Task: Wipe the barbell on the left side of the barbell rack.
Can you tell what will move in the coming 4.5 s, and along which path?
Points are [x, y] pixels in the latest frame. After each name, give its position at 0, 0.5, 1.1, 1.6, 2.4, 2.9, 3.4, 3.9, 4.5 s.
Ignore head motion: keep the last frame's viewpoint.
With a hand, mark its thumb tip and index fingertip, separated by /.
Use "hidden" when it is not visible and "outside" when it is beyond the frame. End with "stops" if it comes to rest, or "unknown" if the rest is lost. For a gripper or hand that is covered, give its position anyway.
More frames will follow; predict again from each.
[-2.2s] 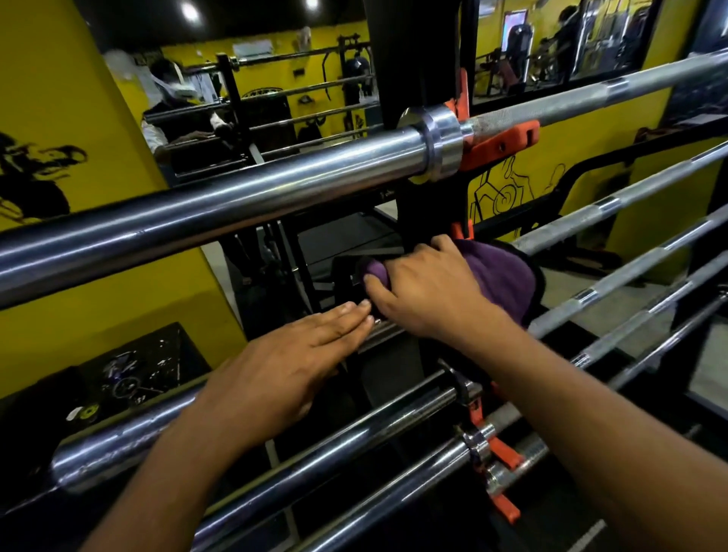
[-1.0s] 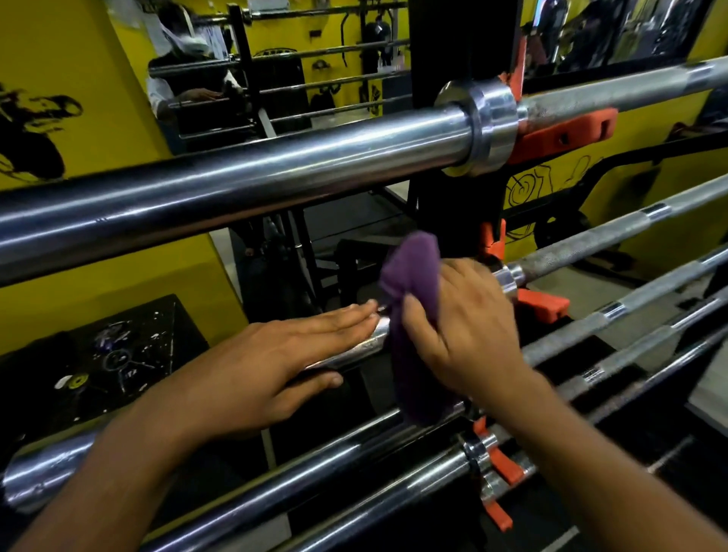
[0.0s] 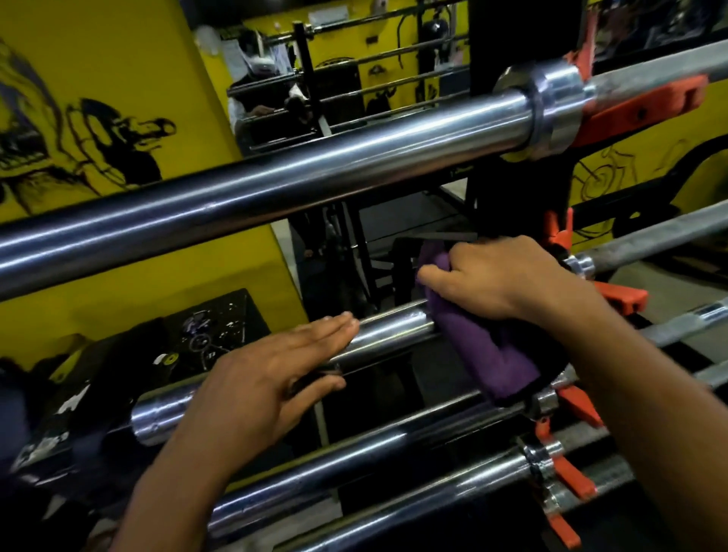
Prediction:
purple cleaning cloth: [483, 332] [450, 344] [480, 322] [453, 336] [416, 354] [419, 411] [319, 343] [305, 350] [436, 419]
left hand: [341, 385]/[356, 320] [340, 389]/[354, 329] [343, 391]/[356, 326] [343, 386]/[358, 320] [316, 381]/[354, 321] [153, 441]/[190, 381] [180, 431]/[187, 383] [165, 440]/[187, 383] [162, 439]/[180, 395]
right hand: [417, 264]/[454, 275] [399, 280]/[436, 288] [483, 289]/[476, 268] unknown

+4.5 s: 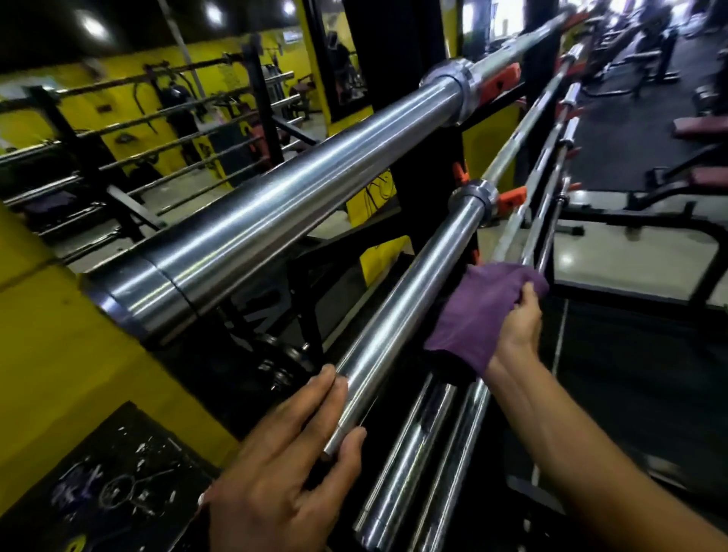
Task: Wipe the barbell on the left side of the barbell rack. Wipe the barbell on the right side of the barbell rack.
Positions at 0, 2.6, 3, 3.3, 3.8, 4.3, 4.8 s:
purple cleaning cloth: [478, 319] hidden hidden [316, 374] [277, 464] outside outside

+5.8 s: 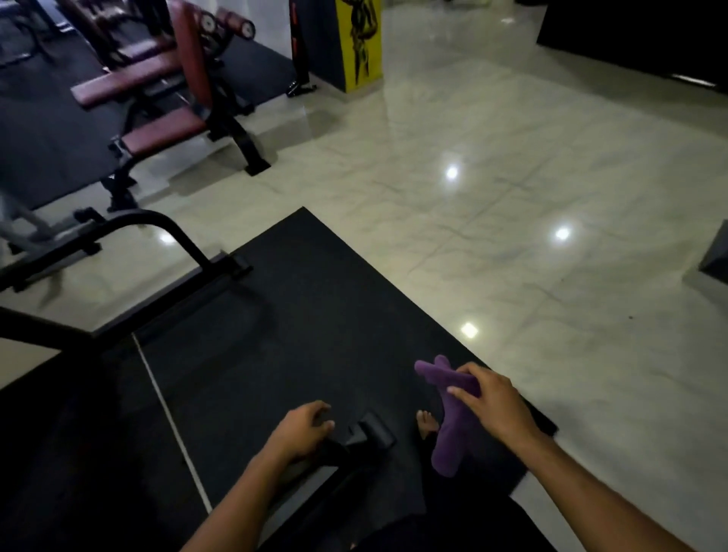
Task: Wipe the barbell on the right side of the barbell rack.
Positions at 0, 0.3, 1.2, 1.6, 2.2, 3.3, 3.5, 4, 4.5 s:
purple cleaning cloth: [452, 407] [422, 297] [224, 235] [139, 222] outside outside outside outside outside
left hand: [332, 418]/[328, 405] [326, 337]/[320, 330] [185, 307]/[173, 306] [124, 242]/[109, 240] outside outside outside outside outside
right hand: [448, 385]/[455, 376] [424, 293]/[419, 290] [215, 228]/[212, 233] [111, 209]/[108, 213] outside outside outside outside outside

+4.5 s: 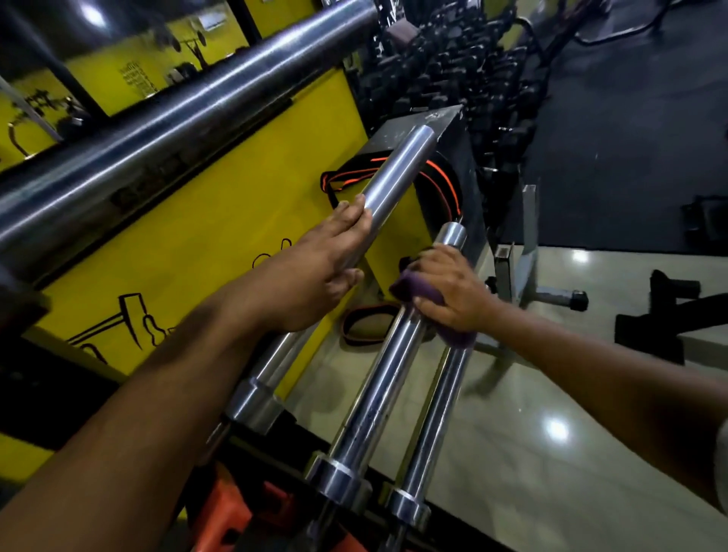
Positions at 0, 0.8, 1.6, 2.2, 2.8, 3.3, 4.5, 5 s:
purple cleaning cloth: [432, 302] [439, 290] [404, 360] [412, 345] [414, 376] [401, 375] [511, 359] [477, 375]
left hand: [361, 269]/[371, 205] [360, 269]/[371, 204] [353, 271]/[360, 205] [353, 267]/[361, 202] [352, 270]/[361, 206] [351, 266]/[358, 203] [472, 303]/[467, 274] [494, 375]/[499, 348]
right hand: [412, 296]/[407, 284] [416, 269]/[413, 259] [373, 361]/[376, 347] [381, 323]/[384, 317] [338, 371]/[377, 375] [345, 368]/[359, 366] [483, 262]/[464, 291] [527, 340]/[461, 341]

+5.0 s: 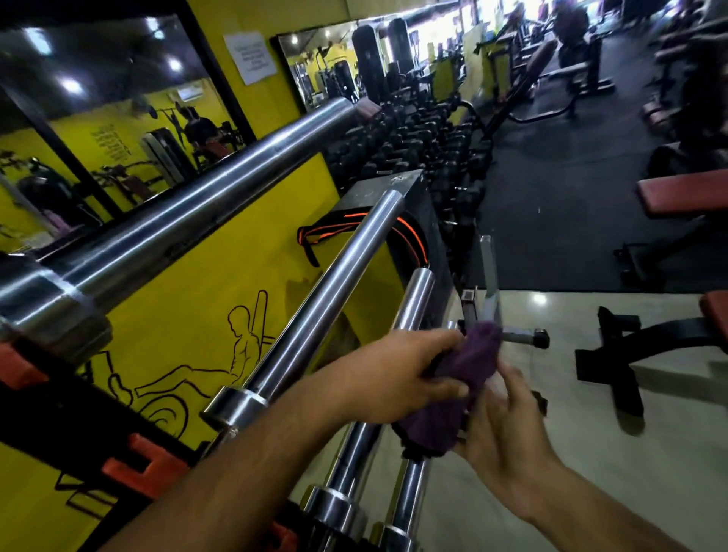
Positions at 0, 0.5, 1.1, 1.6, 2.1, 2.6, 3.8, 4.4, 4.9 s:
purple cleaning cloth: [453, 389] [435, 331] [423, 290] [414, 292] [411, 310] [398, 340] [388, 369] [375, 394] [376, 431]
left hand: [465, 384]/[467, 362] [372, 311]/[367, 254] [347, 301]/[346, 248] [350, 300]/[348, 247] [349, 301]/[348, 247] [349, 306]/[346, 250] [347, 307]/[345, 254] [292, 394]/[297, 343] [294, 388]/[299, 331]

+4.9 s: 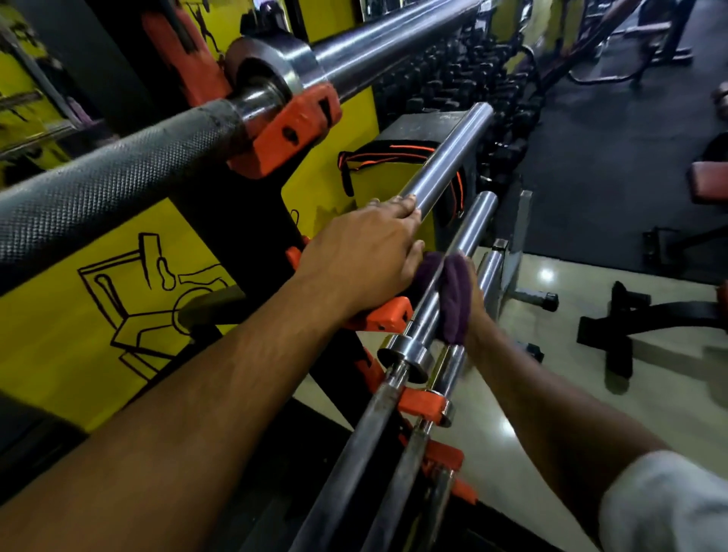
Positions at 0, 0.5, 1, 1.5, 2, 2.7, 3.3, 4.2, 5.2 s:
purple cleaning cloth: [439, 313] [441, 346] [457, 375] [428, 332] [405, 357] [434, 409] [424, 374] [434, 425] [315, 487]
left hand: [425, 233]/[427, 193] [426, 234]/[425, 189] [425, 242]/[420, 202] [389, 324]/[404, 253] [349, 505]/[372, 442] [354, 492]/[371, 437] [347, 498]/[367, 436] outside outside

